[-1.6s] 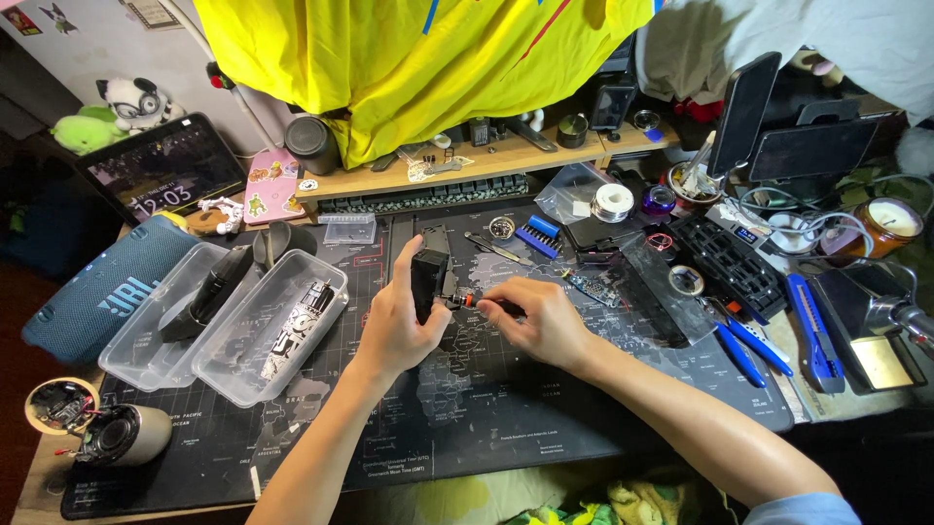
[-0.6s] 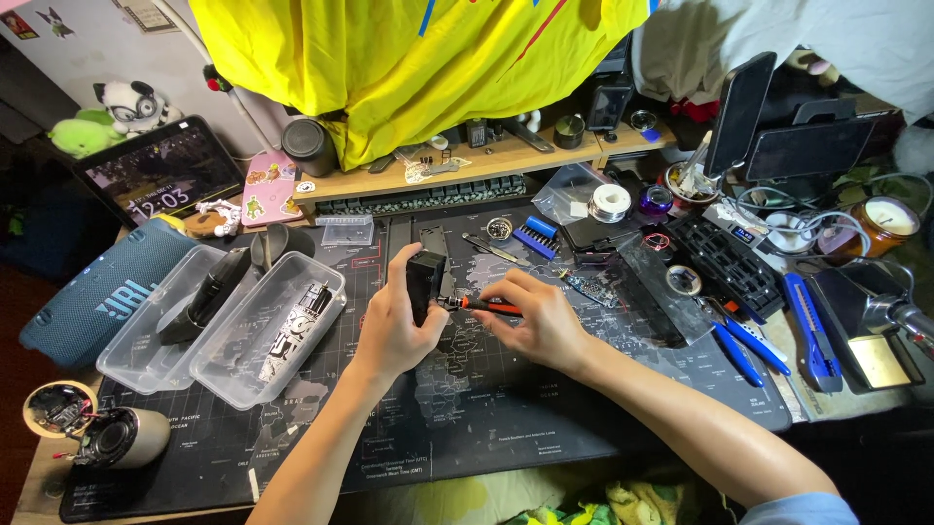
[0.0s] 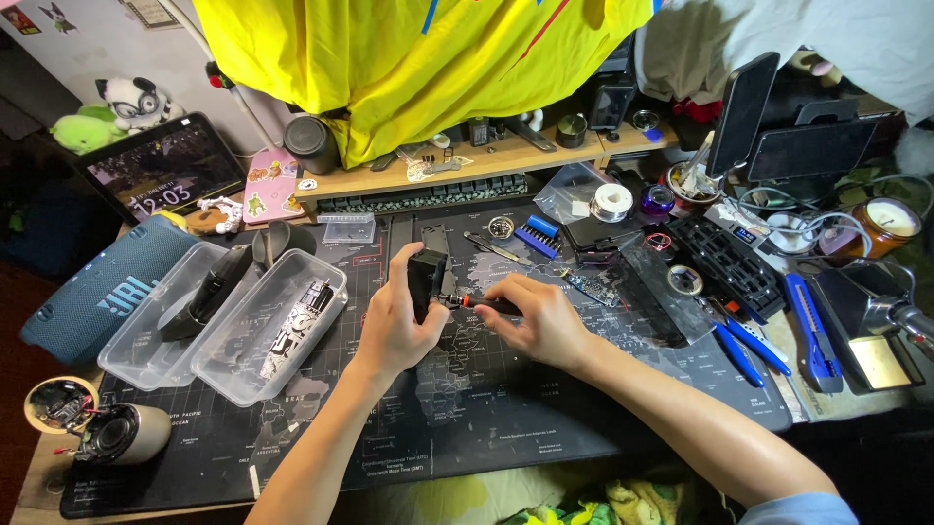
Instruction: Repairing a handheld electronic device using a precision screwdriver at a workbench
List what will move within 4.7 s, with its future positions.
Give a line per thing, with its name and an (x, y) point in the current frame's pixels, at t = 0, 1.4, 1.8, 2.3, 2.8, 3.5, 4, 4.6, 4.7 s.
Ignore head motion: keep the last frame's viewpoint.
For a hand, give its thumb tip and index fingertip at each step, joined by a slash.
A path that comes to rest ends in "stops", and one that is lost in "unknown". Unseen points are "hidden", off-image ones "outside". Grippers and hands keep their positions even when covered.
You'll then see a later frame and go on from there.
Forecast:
black rectangular speaker module: (426, 284) (426, 283) (423, 282) (421, 283) (421, 281) (439, 292) (452, 297) stops
orange and black precision screwdriver: (480, 303) (479, 303) (478, 302) (478, 303) (478, 303) (487, 267) (497, 272) stops
left hand: (430, 307)/(422, 250) (432, 308)/(423, 249) (427, 310)/(418, 248) (428, 309)/(418, 245) (428, 307)/(418, 245) (453, 317)/(438, 258) (450, 311)/(451, 259) (454, 313)/(457, 264) (455, 312)/(458, 264)
right hand: (480, 309)/(486, 304) (482, 314)/(478, 298) (479, 305)/(477, 301) (479, 308)/(476, 299) (473, 308)/(467, 296) (490, 292)/(472, 297) (472, 305)/(473, 303) stops

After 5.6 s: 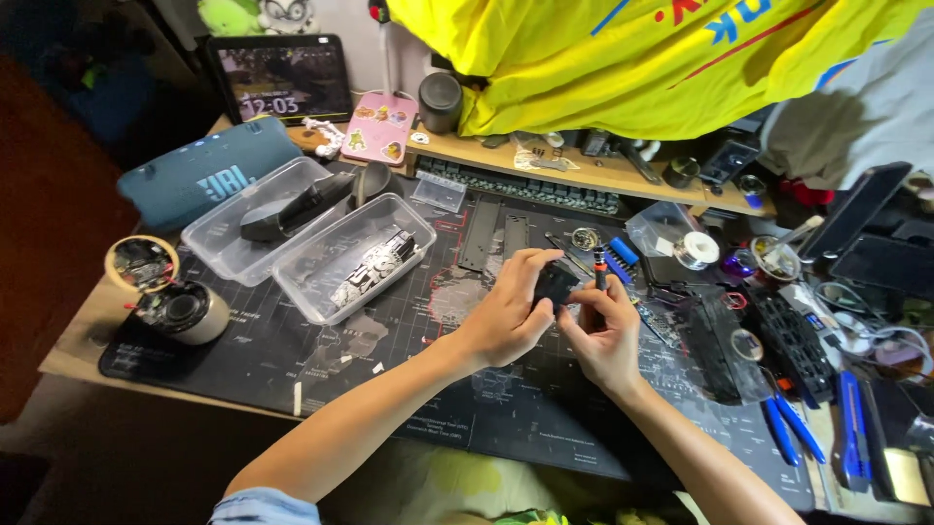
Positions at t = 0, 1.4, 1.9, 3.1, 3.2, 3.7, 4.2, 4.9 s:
black rectangular speaker module: (553, 286) (471, 256) (477, 250) (466, 257) (466, 258) (471, 260) (478, 255) (531, 350)
orange and black precision screwdriver: (600, 274) (546, 197) (631, 229) (610, 269) (610, 270) (614, 281) (607, 269) (588, 277)
left hand: (546, 307)/(563, 256) (465, 225)/(474, 198) (459, 204)/(494, 207) (463, 206)/(497, 224) (465, 207)/(498, 224) (466, 211)/(483, 213) (472, 208)/(482, 199) (555, 367)/(557, 333)
right hand: (559, 309)/(566, 303) (529, 222)/(532, 218) (618, 234)/(622, 194) (609, 278)/(606, 265) (611, 277)/(606, 265) (609, 285)/(602, 270) (610, 269)/(605, 256) (588, 301)/(579, 295)

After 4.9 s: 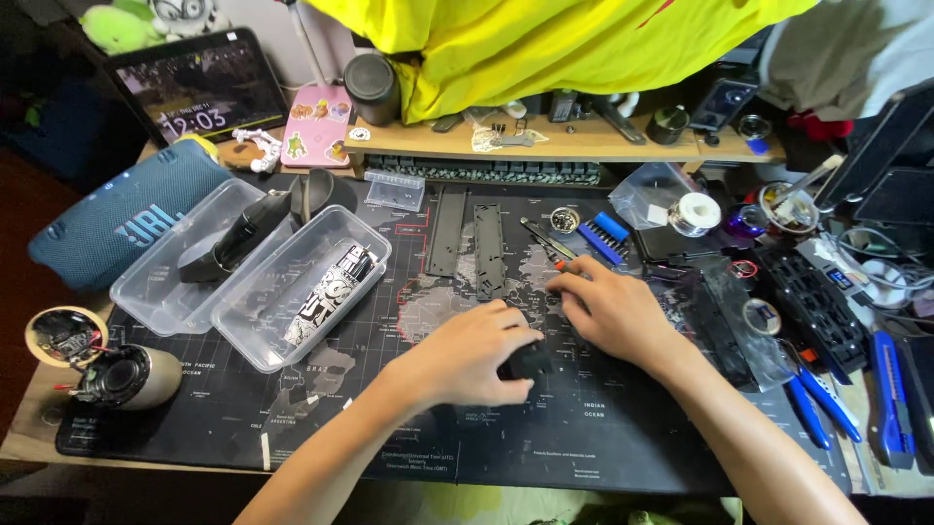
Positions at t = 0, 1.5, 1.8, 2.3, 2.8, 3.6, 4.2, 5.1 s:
black rectangular speaker module: (508, 362) (479, 368) stops
orange and black precision screwdriver: (565, 268) (574, 281) (571, 281) (572, 277) hidden hidden (571, 295) (571, 295)
left hand: (530, 386)/(533, 342) (491, 216)/(482, 215) (486, 217)/(471, 212) (490, 188)/(485, 192) (455, 229)/(458, 231) (472, 235)/(476, 235) (490, 231)/(490, 210) (485, 220)/(484, 215)
right hand: (567, 296)/(557, 290) (573, 288)/(565, 280) (572, 292)/(563, 284) (578, 280)/(568, 273) (508, 251)/(498, 244) (486, 236)/(476, 234) (505, 201)/(508, 196) (486, 214)/(480, 220)

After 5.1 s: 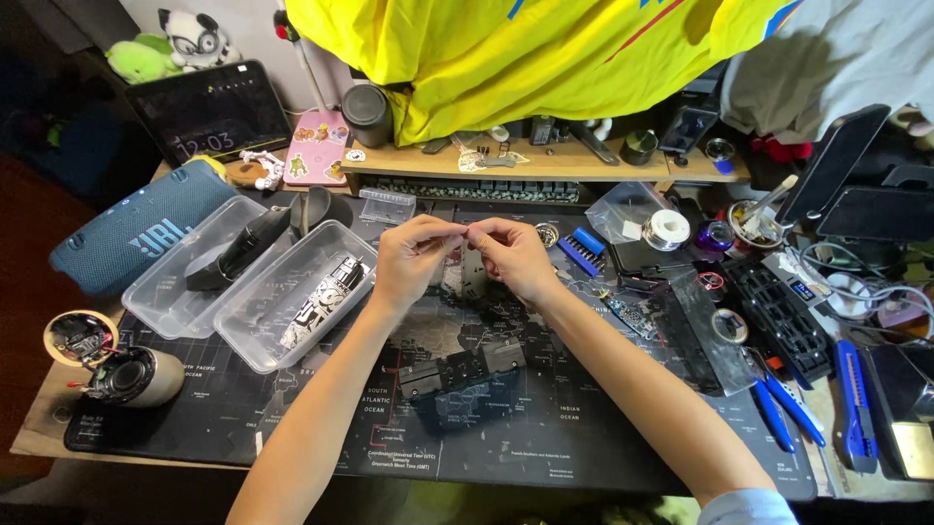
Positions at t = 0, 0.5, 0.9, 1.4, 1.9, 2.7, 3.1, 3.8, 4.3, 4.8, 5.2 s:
left hand: (466, 233)/(465, 228) (466, 238)/(472, 238) (464, 239)/(472, 241) (462, 237)/(464, 239) (452, 233)/(452, 231) (460, 250)/(464, 250) (454, 245)/(460, 246) (455, 250)/(460, 248) (457, 255)/(461, 253) (457, 263)/(460, 264) (456, 265)/(457, 266)
right hand: (469, 228)/(465, 234) (468, 238)/(468, 244) (469, 242)/(470, 249) (471, 236)/(469, 233) (473, 238)/(477, 234) (471, 242)/(481, 240) (470, 237)/(474, 238) (469, 248)/(470, 252) (466, 256)/(467, 256) (471, 268)/(472, 269) (472, 271)/(473, 273)

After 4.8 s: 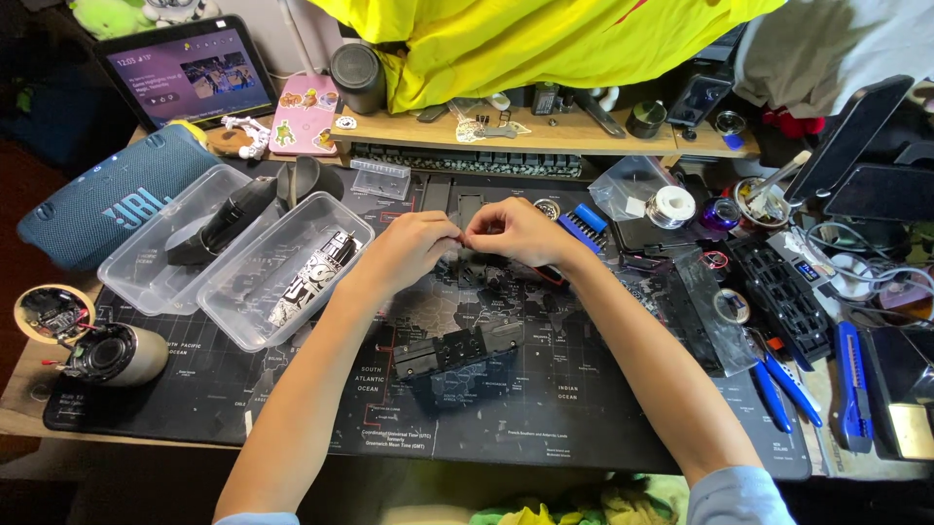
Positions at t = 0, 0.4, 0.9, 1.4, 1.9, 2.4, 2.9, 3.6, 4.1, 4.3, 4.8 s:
left hand: (454, 240)/(456, 240) (453, 241)/(454, 242) (457, 243)/(459, 240) (460, 236)/(465, 233) (458, 231)/(463, 231) (464, 229)/(466, 230) (464, 228)/(466, 228) (467, 209)/(469, 206) (449, 221)/(451, 219) (439, 204)/(442, 207) (436, 212)/(433, 215)
right hand: (469, 245)/(469, 246) (469, 248)/(470, 250) (466, 237)/(466, 239) (472, 235)/(471, 238) (478, 234)/(475, 239) (472, 228)/(472, 227) (501, 190)/(498, 192) (505, 192)/(508, 190) (498, 195)/(499, 206) (486, 213)/(490, 215) (481, 224)/(479, 218)

